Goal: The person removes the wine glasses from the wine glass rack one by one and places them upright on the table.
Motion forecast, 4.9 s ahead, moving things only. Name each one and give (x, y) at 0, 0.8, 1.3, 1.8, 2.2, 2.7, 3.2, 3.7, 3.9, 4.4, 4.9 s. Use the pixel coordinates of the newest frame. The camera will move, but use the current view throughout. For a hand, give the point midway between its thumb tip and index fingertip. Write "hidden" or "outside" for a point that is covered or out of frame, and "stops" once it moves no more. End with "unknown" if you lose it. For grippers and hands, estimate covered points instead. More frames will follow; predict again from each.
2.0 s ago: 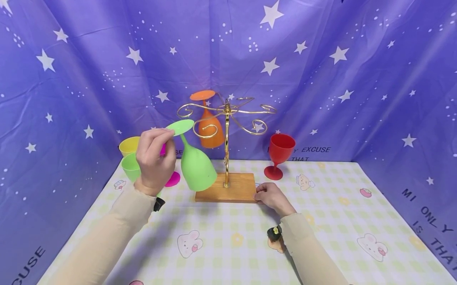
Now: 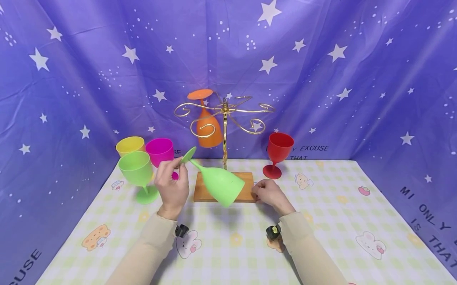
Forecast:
green plastic wine glass: (218, 181) (218, 180) (218, 178) (225, 173) (231, 170) (238, 165) (246, 164) (247, 166) (246, 168) (247, 169) (249, 170)
left hand: (186, 160) (186, 166) (186, 166) (194, 170) (200, 172) (208, 174) (208, 175) (207, 181) (205, 183) (203, 186) (202, 188)
right hand: (259, 190) (258, 172) (242, 186) (247, 181) (253, 176) (263, 168) (270, 165) stops

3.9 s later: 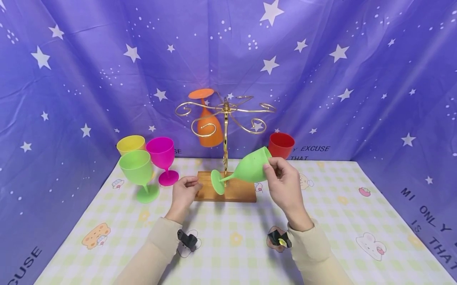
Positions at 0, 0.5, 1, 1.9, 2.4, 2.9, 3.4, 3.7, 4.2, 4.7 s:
green plastic wine glass: (247, 168) (248, 169) (250, 170) (255, 172) (267, 172) (283, 169) (286, 168) (288, 167) (297, 166) (302, 161)
left hand: (205, 182) (203, 185) (202, 188) stops
right hand: (272, 166) (271, 166) (272, 166) (273, 166) (281, 165) (294, 163) (295, 162) (295, 162) (302, 162) (309, 156)

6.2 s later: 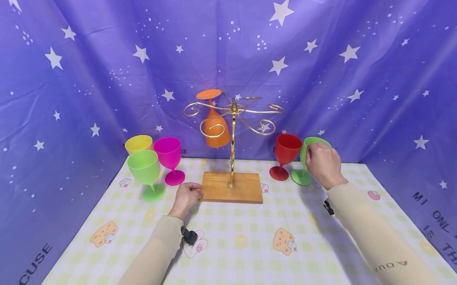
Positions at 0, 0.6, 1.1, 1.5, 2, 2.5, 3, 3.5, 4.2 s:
right hand: (315, 150) (313, 152) (314, 152) (317, 152) (316, 147) (317, 146) (307, 159) (295, 166) (284, 172)

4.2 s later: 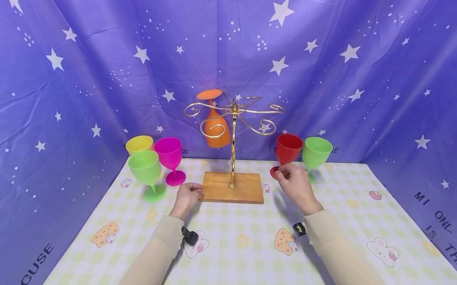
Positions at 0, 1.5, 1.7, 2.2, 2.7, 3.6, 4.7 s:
left hand: (209, 192) (208, 192) (208, 192) (208, 192) (208, 192) (209, 190) (203, 159)
right hand: (285, 172) (269, 184) (268, 185) (266, 186) (267, 193) stops

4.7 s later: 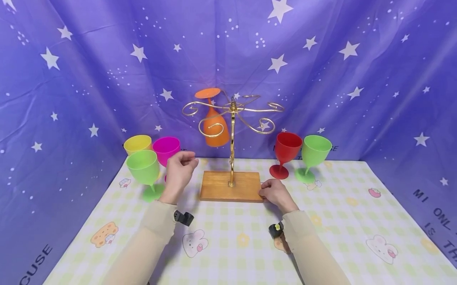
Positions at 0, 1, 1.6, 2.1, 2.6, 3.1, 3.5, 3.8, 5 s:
left hand: (202, 158) (194, 118) (198, 101) (206, 94) (207, 95) (203, 96) (201, 94) (202, 92) (205, 88)

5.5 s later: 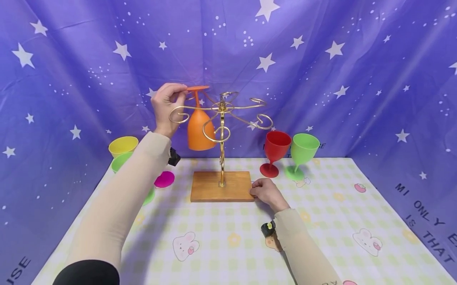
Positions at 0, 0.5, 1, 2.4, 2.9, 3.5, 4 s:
orange plastic wine glass: (200, 124) (200, 126) (197, 128) (179, 143) (181, 150) (186, 163) (193, 175)
left hand: (191, 88) (188, 88) (181, 89) (159, 105) (157, 116) (162, 131) (168, 144)

